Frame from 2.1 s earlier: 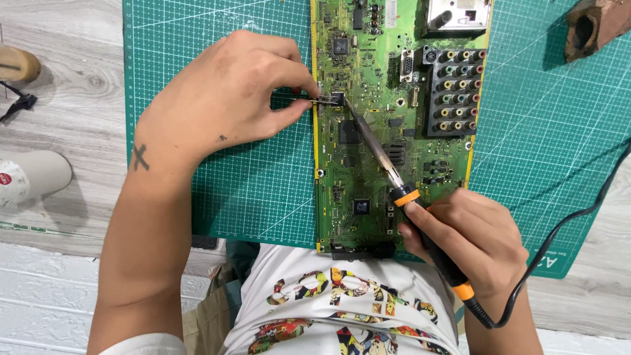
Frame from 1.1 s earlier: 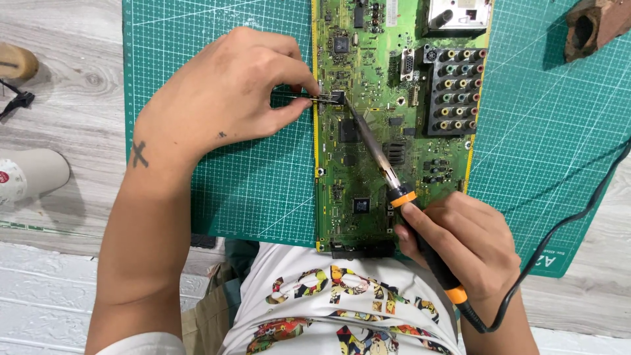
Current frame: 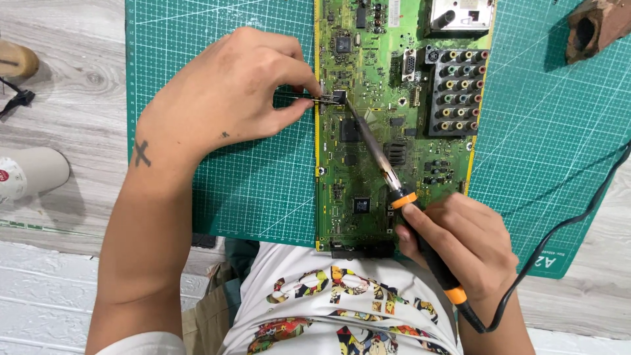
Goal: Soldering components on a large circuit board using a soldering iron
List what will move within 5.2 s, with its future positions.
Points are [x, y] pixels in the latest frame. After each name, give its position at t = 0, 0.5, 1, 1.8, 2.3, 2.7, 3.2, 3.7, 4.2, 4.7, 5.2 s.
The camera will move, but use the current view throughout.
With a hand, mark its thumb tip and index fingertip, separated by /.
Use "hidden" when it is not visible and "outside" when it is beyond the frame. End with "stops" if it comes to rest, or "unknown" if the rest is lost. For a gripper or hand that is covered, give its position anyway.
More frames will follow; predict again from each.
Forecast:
large green circuit board: [398, 113] [398, 113] [398, 113] [400, 127] [393, 135] stops
black and orange soldering iron: [408, 208] [409, 209] [408, 207] [520, 219] [561, 215] [556, 205] [516, 201] [453, 195] [450, 196] [438, 210] [436, 208]
metal tweezers: [310, 98] [310, 98] [309, 97] [314, 22] [304, 29] [314, 80] [322, 130] [323, 126] stops
left hand: [308, 98]/[316, 96] [308, 98]/[316, 93] [307, 96]/[317, 95] [311, 117]/[323, 21] [315, 117]/[322, 15] [305, 130]/[276, 138] [314, 134]/[272, 151] [316, 130]/[276, 149] stops
right hand: [401, 222]/[403, 212] [401, 225]/[403, 215] [401, 222]/[402, 210] [563, 262]/[549, 229] [612, 244]/[579, 222] [602, 233]/[578, 214] [567, 224]/[543, 203] [480, 205]/[476, 187] [477, 203]/[472, 189] [456, 217]/[463, 207] [453, 221]/[456, 204]

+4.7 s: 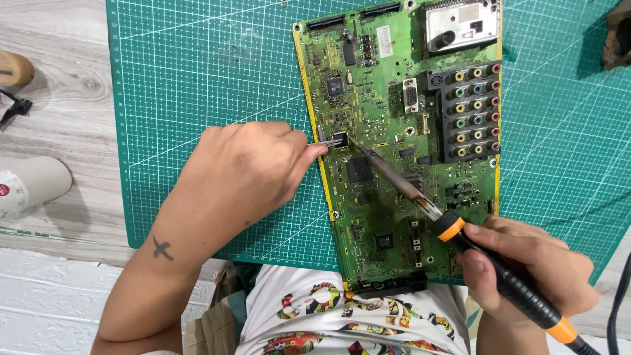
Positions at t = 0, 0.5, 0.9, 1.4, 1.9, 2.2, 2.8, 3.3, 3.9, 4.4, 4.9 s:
large green circuit board: [404, 147] [404, 147] [404, 147] [404, 147] [404, 147] [404, 147] [399, 152] [395, 166] [424, 153] [445, 132] [447, 130]
black and orange soldering iron: [456, 235] [454, 235] [449, 238] [451, 236] [450, 242] [461, 253] [553, 265] [583, 316] [610, 231] [497, 291] [491, 291]
metal tweezers: [326, 143] [325, 143] [326, 142] [325, 142] [326, 142] [304, 111] [324, 70] [281, 116] [270, 179] [306, 189] [333, 198]
left hand: [323, 149]/[276, 172] [322, 148]/[277, 171] [322, 148]/[273, 173] [321, 148]/[274, 171] [322, 145]/[271, 174] [308, 125]/[269, 131] [321, 178]/[304, 80] [311, 190]/[273, 138] [322, 213]/[271, 174] [352, 211]/[292, 203] [374, 213]/[317, 198]
right hand: [477, 245]/[484, 232] [474, 253]/[476, 230] [469, 259]/[469, 238] [468, 257]/[472, 235] [465, 258]/[465, 241] [484, 280]/[485, 254] [611, 289]/[570, 266] outside/[605, 320] outside/[629, 237] [517, 315]/[517, 297] [508, 314]/[508, 292]

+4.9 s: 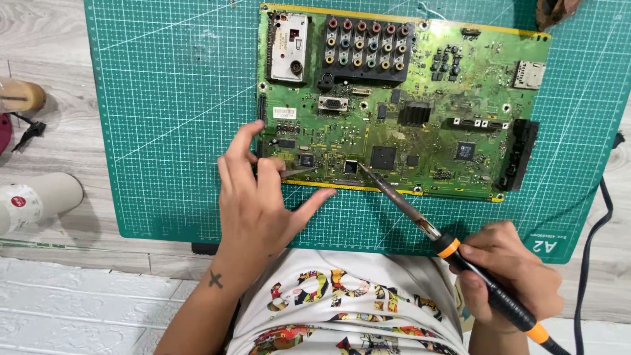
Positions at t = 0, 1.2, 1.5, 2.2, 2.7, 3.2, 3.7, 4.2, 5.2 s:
black and orange soldering iron: [453, 252] [439, 270] [437, 265] [435, 267] [438, 265] [442, 264] [465, 230] [469, 212] [463, 212]
metal tweezers: [294, 173] [300, 184] [311, 181] [323, 178] [326, 179] [315, 174] [260, 164] [256, 177] [252, 177]
left hand: [335, 186]/[278, 173] [300, 186]/[291, 167] [300, 182]/[305, 170] [314, 179]/[321, 172] [317, 180]/[327, 174] [311, 180]/[314, 167] [308, 185]/[263, 125] [301, 185]/[259, 127] [300, 189]/[262, 131]
right hand: [468, 271]/[469, 252] [444, 292]/[447, 279] [443, 286]/[446, 270] [444, 285]/[446, 271] [445, 284]/[447, 270] [456, 284]/[456, 267] [490, 235]/[481, 223] [493, 204]/[481, 203] [489, 206]/[474, 202]

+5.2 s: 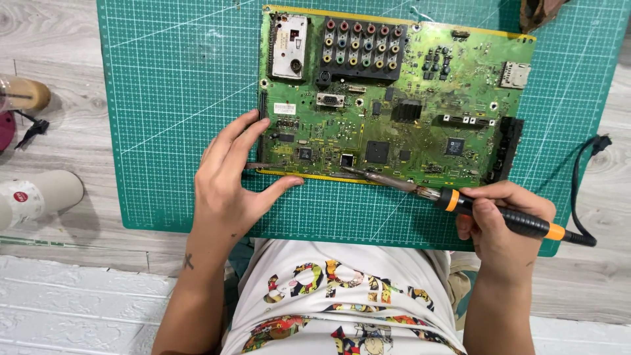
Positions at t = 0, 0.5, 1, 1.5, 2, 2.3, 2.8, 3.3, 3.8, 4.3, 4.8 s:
right hand: [480, 196]/[467, 194] [474, 207]/[464, 198] [477, 205]/[467, 198] [480, 201]/[470, 199] [485, 199]/[474, 200] [485, 200]/[474, 198] [483, 197]/[473, 197] [487, 201]/[473, 197] [476, 199]/[467, 195] stops

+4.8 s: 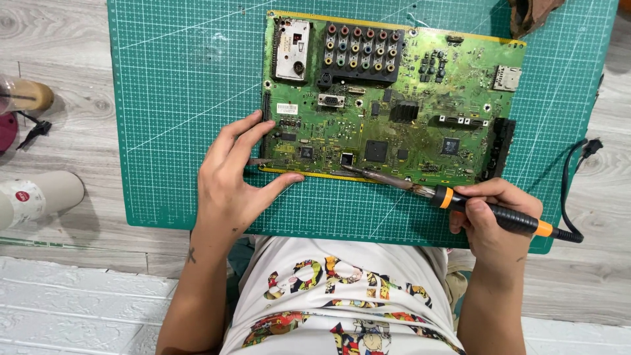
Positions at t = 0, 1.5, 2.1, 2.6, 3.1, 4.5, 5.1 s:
black and orange soldering iron: [450, 199] [453, 198] [455, 198] [458, 200] [470, 199] [440, 227] [439, 227]
right hand: [472, 197]/[460, 191] [474, 191]/[464, 191] [477, 193]/[467, 190] [480, 194]/[469, 195] [495, 194]/[480, 195] [461, 236]/[455, 223] [460, 233]/[454, 221]

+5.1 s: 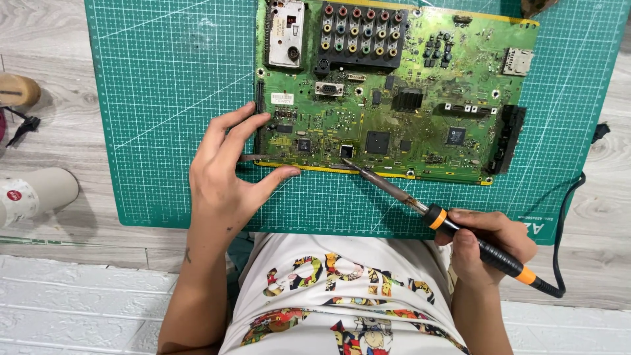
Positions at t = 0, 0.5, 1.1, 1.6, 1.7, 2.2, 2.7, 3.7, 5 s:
black and orange soldering iron: [443, 222] [443, 228] [474, 219] [478, 211] [475, 211] [474, 209] [466, 212] [469, 209] [566, 158]
metal tweezers: [257, 157] [255, 158] [256, 159] [303, 164] [312, 164] [305, 164] [305, 169] [265, 152] [244, 146]
left hand: [299, 166]/[267, 118] [297, 166]/[265, 116] [298, 167]/[266, 118] [303, 162]/[319, 145] [316, 165]/[320, 143] [314, 159]/[331, 151] [310, 164]/[331, 158] [271, 150]/[276, 139] [261, 146]/[250, 134]
right hand: [465, 229]/[458, 215] [463, 229]/[461, 225] [507, 229]/[492, 214] [513, 214]/[495, 207] [509, 216]/[493, 204] [508, 215]/[492, 203] [494, 214]/[482, 204] [500, 212]/[485, 202] [618, 172]/[591, 162]

